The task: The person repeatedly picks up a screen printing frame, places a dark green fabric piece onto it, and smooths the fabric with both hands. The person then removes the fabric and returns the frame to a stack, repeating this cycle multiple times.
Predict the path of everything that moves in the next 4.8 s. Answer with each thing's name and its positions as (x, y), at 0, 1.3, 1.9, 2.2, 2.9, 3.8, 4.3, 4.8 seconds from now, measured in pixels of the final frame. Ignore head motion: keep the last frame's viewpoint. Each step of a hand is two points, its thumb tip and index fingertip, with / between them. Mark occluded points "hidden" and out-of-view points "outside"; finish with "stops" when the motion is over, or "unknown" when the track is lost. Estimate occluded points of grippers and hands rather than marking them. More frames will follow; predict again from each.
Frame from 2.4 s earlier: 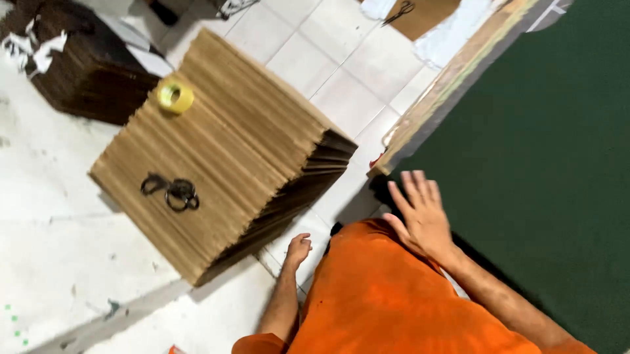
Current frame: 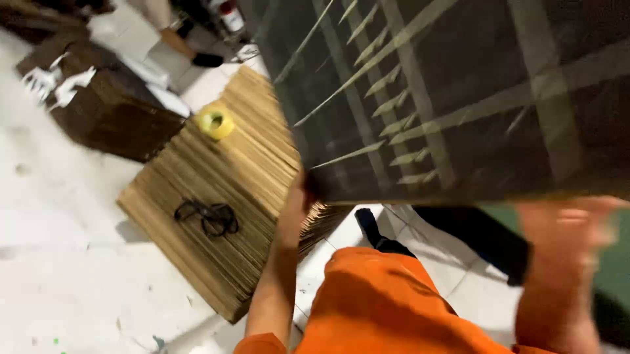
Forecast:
black gridded printing board: (443, 84) (587, 149) (549, 184) (535, 200) (541, 197) (548, 190) (550, 187) (556, 183)
left hand: (303, 162)/(324, 166) (431, 153)/(417, 152) (422, 157)/(411, 154) (429, 156)/(409, 150) (433, 163)/(418, 144) stops
right hand: (552, 207)/(547, 182) outside outside outside (535, 229)/(568, 210) (541, 225)/(573, 209) (531, 221)/(571, 207) (554, 235)/(569, 224)

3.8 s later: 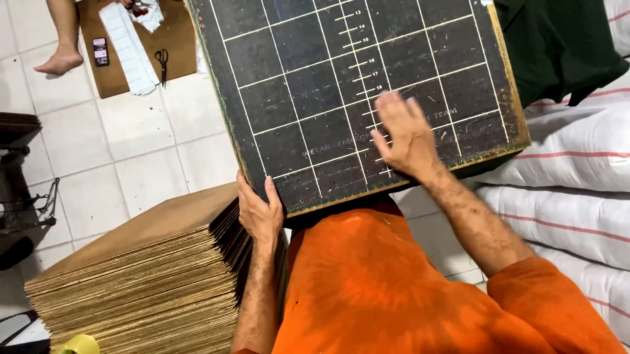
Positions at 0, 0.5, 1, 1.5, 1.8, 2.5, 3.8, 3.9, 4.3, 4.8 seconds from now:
black gridded printing board: (356, 79) (354, 79) (352, 75) (357, 80) (356, 82) (407, 110) stops
dark green fabric piece: (561, 47) (561, 47) (561, 47) (561, 47) (561, 47) (561, 47) outside outside (566, 259) (478, 282)
left hand: (268, 179)/(237, 171) (265, 178)/(236, 170) (266, 180)/(235, 170) (269, 181)/(238, 172) (273, 181)/(234, 170) (418, 140)/(408, 105) (472, 157)/(463, 139) (477, 185)/(472, 165) (528, 301)/(531, 297) (442, 330)/(435, 321)
right hand: (372, 132)/(375, 100) (363, 138)/(372, 102) (387, 125)/(386, 109) (389, 90)/(397, 96) (519, 107)/(521, 102) (521, 204)/(523, 194) outside outside (565, 316)/(555, 311) (551, 255)/(537, 248)

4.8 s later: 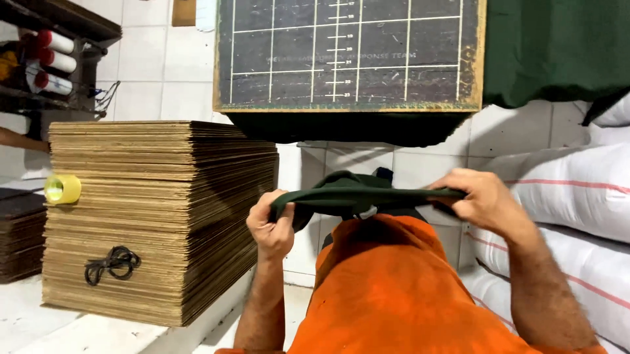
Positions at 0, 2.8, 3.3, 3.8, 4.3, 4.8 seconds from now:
dark green fabric piece: (354, 195) outside outside outside outside outside
left hand: (291, 203)/(292, 197) outside outside outside outside (225, 42)/(231, 24)

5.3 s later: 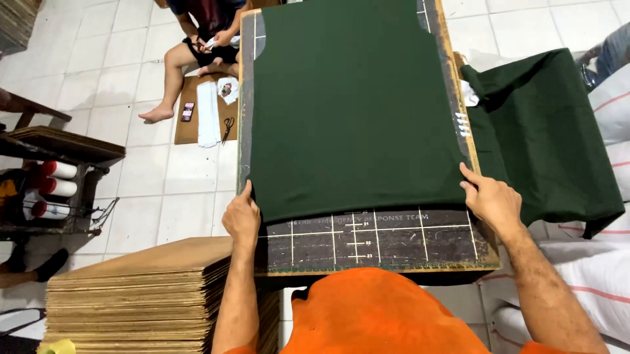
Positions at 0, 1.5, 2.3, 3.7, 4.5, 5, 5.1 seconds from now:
dark green fabric piece: (352, 108) (357, 153) (360, 150) (362, 171) (352, 159) stops
left hand: (247, 200)/(249, 182) (239, 274)/(208, 267) (225, 281)/(204, 272) (260, 52)/(257, 50) (334, 72)/(319, 50) (322, 136)/(302, 119) (334, 142)/(313, 121)
right hand: (466, 185)/(462, 166) (481, 283)/(502, 243) (479, 292)/(483, 268) (421, 28)/(426, 32) (343, 49)/(346, 28) (366, 119)/(383, 92) (376, 139)/(387, 108)

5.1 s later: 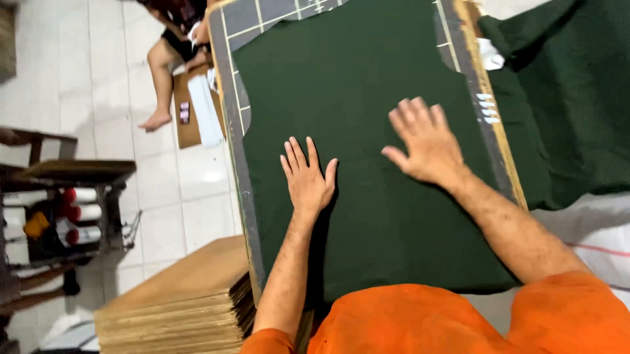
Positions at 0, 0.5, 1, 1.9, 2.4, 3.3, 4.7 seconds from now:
black gridded printing board: (182, 277) (182, 277) (182, 277) (182, 277) (182, 277) (182, 277) (162, 287)
left hand: (337, 161)/(309, 139) (421, 135)/(400, 104) (471, 135)/(484, 107) (499, 299)/(517, 277) (354, 280)/(338, 250) outside outside
right hand: (385, 152)/(394, 113) (465, 118)/(482, 113) (488, 117)/(508, 94) (514, 276)/(555, 255) (496, 299)/(500, 283) outside (164, 298)/(164, 278)

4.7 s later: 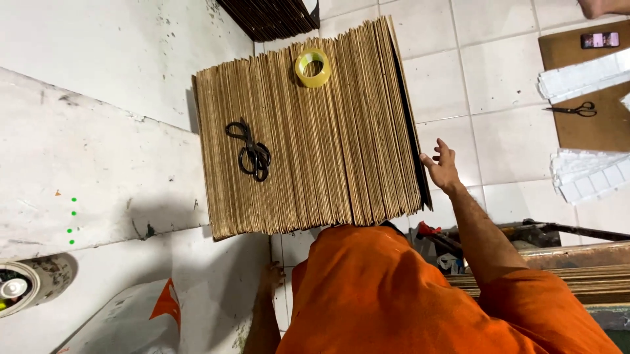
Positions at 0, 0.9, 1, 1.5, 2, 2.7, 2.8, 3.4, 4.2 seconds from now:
black gridded printing board: (408, 113) (469, 117) (486, 117) (559, 267) (565, 321) outside outside outside outside
left hand: (279, 266)/(281, 262) (299, 243)/(306, 244) (311, 233)/(318, 237) (337, 269)/(352, 234) (406, 230)/(390, 233) (520, 313)/(497, 307) (523, 317)/(503, 306) (519, 331)/(517, 303) outside
right hand: (423, 154)/(439, 140) (500, 164)/(506, 162) (518, 183)/(530, 183) outside outside outside outside outside outside

